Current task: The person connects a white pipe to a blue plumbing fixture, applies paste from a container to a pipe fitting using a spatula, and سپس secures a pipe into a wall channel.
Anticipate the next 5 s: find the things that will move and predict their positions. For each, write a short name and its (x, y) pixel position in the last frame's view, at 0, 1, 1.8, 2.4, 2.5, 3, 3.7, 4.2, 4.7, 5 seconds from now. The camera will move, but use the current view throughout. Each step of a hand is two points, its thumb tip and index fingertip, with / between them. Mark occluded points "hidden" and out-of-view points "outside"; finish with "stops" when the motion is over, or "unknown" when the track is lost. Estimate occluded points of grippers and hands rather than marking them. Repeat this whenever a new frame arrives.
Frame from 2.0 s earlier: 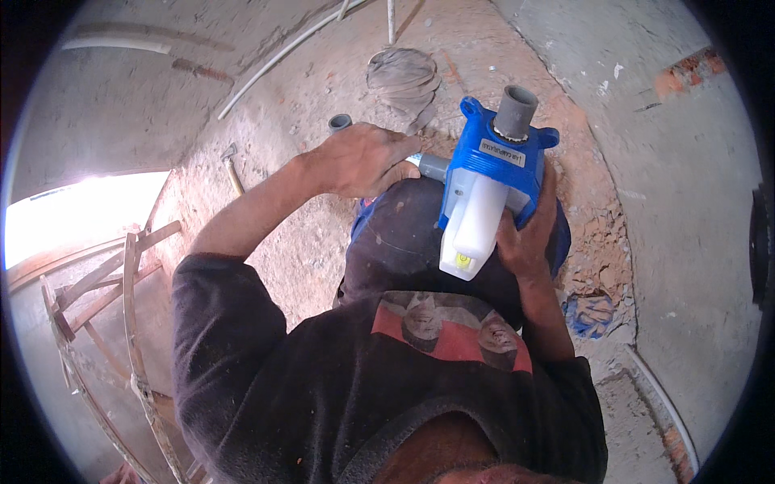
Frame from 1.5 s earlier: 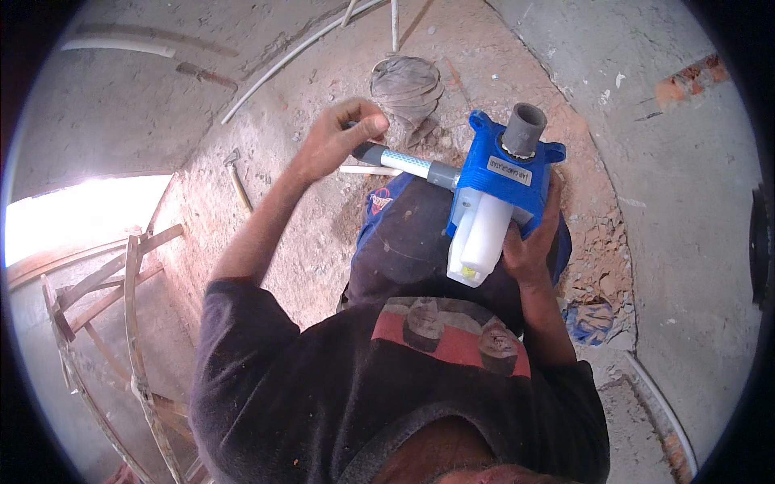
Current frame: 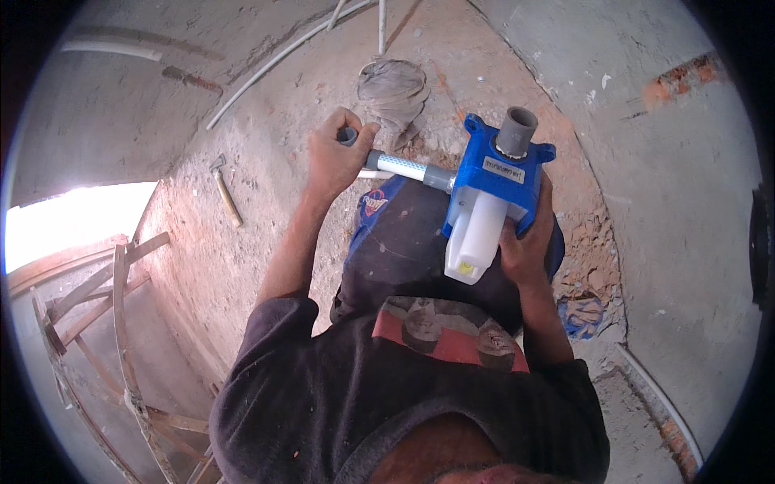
blue plumbing fixture with white cap: (494, 194) (498, 172) (500, 183) (500, 212) (501, 221) (502, 213) (498, 214) stops
short white pipe with grey elbow: (381, 161) (381, 169) (375, 167) (395, 157) (399, 160) (403, 129) (394, 150) (410, 119) (391, 150) (386, 155)
left hand: (373, 128)/(359, 131) (427, 182)/(403, 169) (420, 189)/(395, 169) (432, 192)/(408, 165) (434, 195)/(410, 169) (435, 181)/(411, 149) (427, 193)/(410, 162) (434, 175)/(416, 145) (421, 184)/(404, 160) (425, 189)/(400, 163)
right hand: (493, 221)/(532, 165) (495, 187)/(519, 146) (527, 211)/(536, 153) (525, 155)/(527, 151) (530, 165)/(532, 162) (542, 162)/(545, 162) (531, 160)/(535, 158) (540, 164)/(542, 165) (524, 157)/(530, 157) (525, 158)/(529, 156)

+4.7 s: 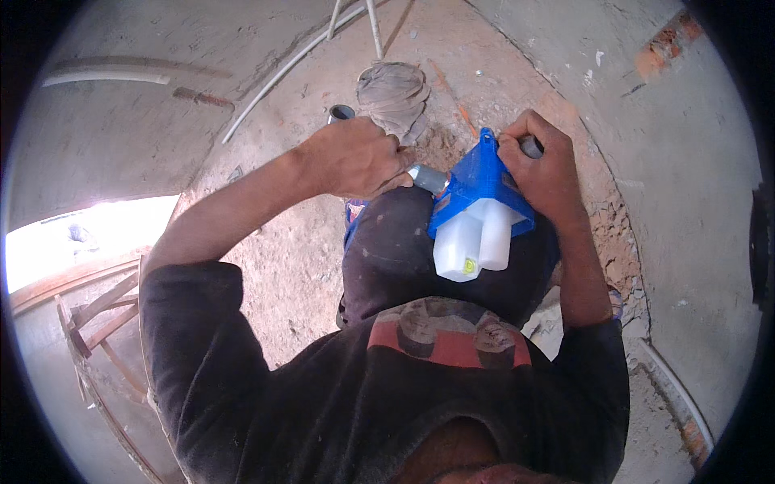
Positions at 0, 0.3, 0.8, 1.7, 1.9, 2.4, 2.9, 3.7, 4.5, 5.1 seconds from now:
blue plumbing fixture with white cap: (481, 200) (484, 201) (466, 223) (397, 141) (381, 138) (391, 133) (449, 147) (471, 162) (453, 133) (453, 133)
short white pipe with grey elbow: (375, 148) (371, 153) (385, 89) (421, 142) (432, 147) (424, 140) (434, 158) (372, 93) (374, 78) (375, 76)
orange hacksaw blade: (457, 102) (457, 102) (457, 102) (457, 102) (457, 102) (457, 102) (457, 102) (457, 102) (447, 84) (389, 57)
left hand: (407, 178)/(391, 157) (411, 183)/(387, 159) (419, 128)/(410, 89) (445, 148)/(448, 128) (453, 153)/(451, 138) (450, 150)/(441, 147) (450, 168)/(446, 162) (392, 89)/(386, 83) (394, 78)/(395, 70) (397, 75)/(392, 72)
right hand: (508, 140)/(514, 140) (509, 141)/(514, 139) (512, 138)/(517, 136) (540, 99)/(540, 92) (536, 102)/(535, 96) (535, 114)/(533, 108) (518, 141)/(519, 140) (512, 158)/(515, 150) (479, 119)/(485, 116) (431, 103)/(434, 103)

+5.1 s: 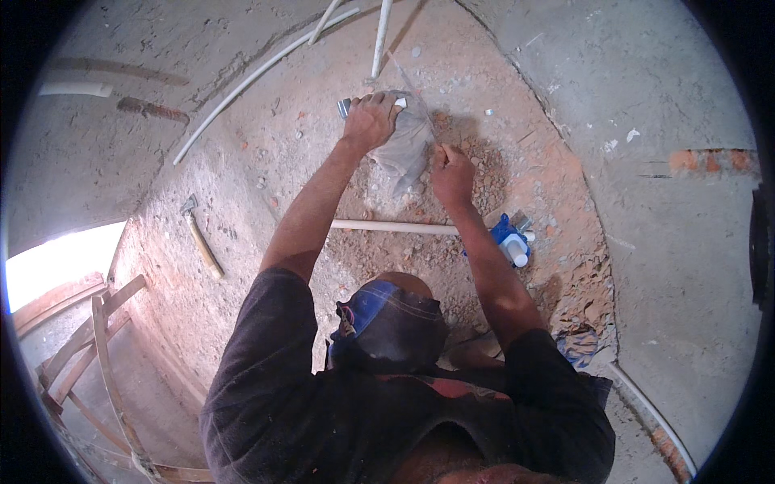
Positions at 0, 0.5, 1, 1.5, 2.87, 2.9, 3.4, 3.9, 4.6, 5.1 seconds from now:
orange hacksaw blade: (415, 99) (395, 95) (389, 83) (383, 81) (381, 78) (382, 76) (374, 74) (381, 102) (380, 92) (381, 83)
right hand: (439, 150)/(440, 148) (421, 146)/(423, 143) (420, 134)/(422, 134) (415, 133)/(418, 134) (409, 135)/(413, 133) (408, 130)/(413, 128) (409, 127)/(413, 126) (414, 142)/(417, 142) (416, 142)/(418, 140) (415, 136)/(418, 135)

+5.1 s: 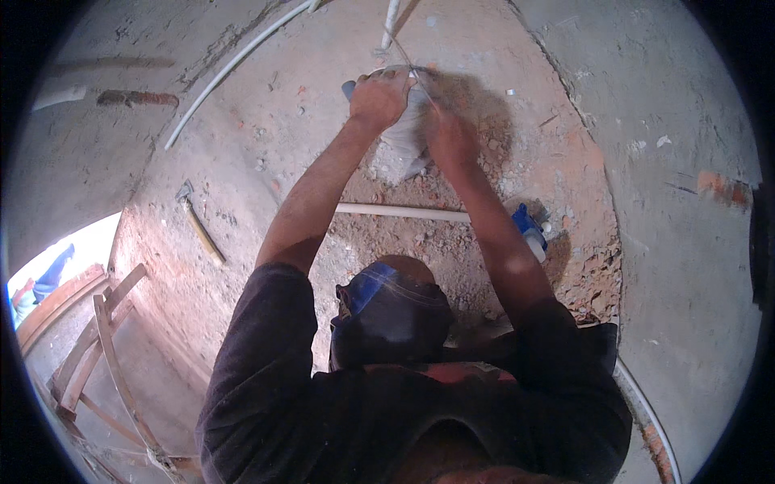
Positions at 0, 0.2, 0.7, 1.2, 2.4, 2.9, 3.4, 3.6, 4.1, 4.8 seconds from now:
orange hacksaw blade: (412, 69) (411, 70) (421, 85) (407, 57) (411, 65) (422, 95) (418, 79) (413, 78) (425, 94) (415, 77)
right hand: (432, 116)/(435, 114) (431, 113)/(434, 112) (439, 123)/(439, 123) (426, 104)/(427, 102) (428, 106)/(428, 105) (436, 127)/(437, 129) (435, 125)/(436, 125) (432, 122)/(434, 122) (436, 132)/(439, 129) (427, 111)/(430, 110)

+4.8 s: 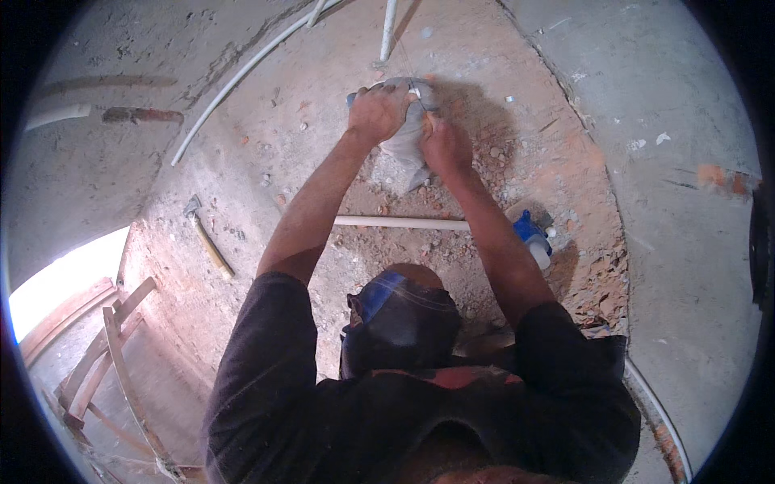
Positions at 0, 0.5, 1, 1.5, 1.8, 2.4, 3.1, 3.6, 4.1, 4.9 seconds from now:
orange hacksaw blade: (414, 90) (409, 76) (407, 74) (408, 74) (427, 113) (410, 73) (418, 99) (412, 73) (418, 100) (423, 110)
right hand: (428, 123)/(431, 121) (424, 115)/(429, 118) (422, 109)/(425, 115) (422, 106)/(425, 108) (442, 149)/(442, 148) (429, 118)/(432, 120) (437, 137)/(438, 133) (427, 112)/(430, 114) (439, 146)/(440, 147) (443, 150)/(443, 150)

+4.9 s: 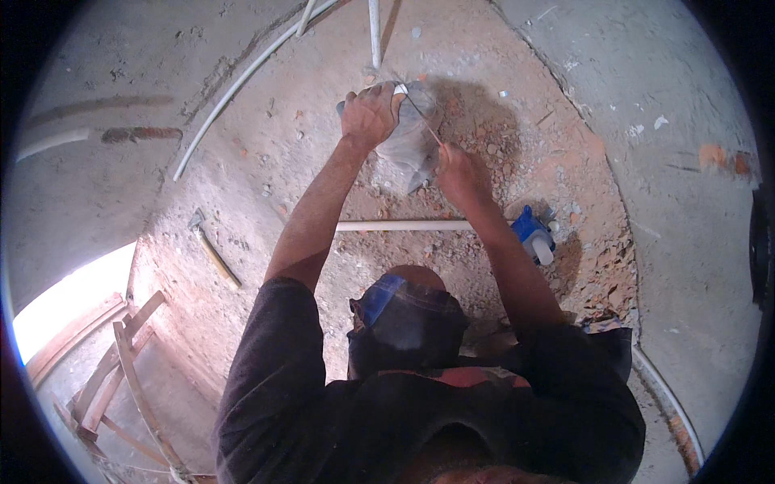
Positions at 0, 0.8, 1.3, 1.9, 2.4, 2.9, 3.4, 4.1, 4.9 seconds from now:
short white pipe with grey elbow: (371, 99) (373, 98) (371, 98) (376, 98) (373, 99) (374, 97) (376, 96) (388, 94) (440, 181)
orange hacksaw blade: (418, 110) (423, 118) (411, 95) (417, 101) (421, 112) (412, 94) (404, 77) (478, 134) (515, 141)
left hand: (402, 95)/(390, 91) (403, 96)/(391, 93) (406, 97)/(394, 91) (408, 98)/(395, 92) (404, 97)/(391, 93) (405, 96)/(392, 92) (407, 96)/(394, 91) (401, 91)/(391, 89) (450, 173)/(462, 177)
right hand: (440, 150)/(440, 150) (441, 149)/(441, 148) (435, 135)/(437, 133) (431, 138)/(435, 136) (437, 158)/(439, 153) (434, 138)/(435, 136) (425, 122)/(425, 119) (482, 169)/(484, 164) (535, 165)/(526, 156)

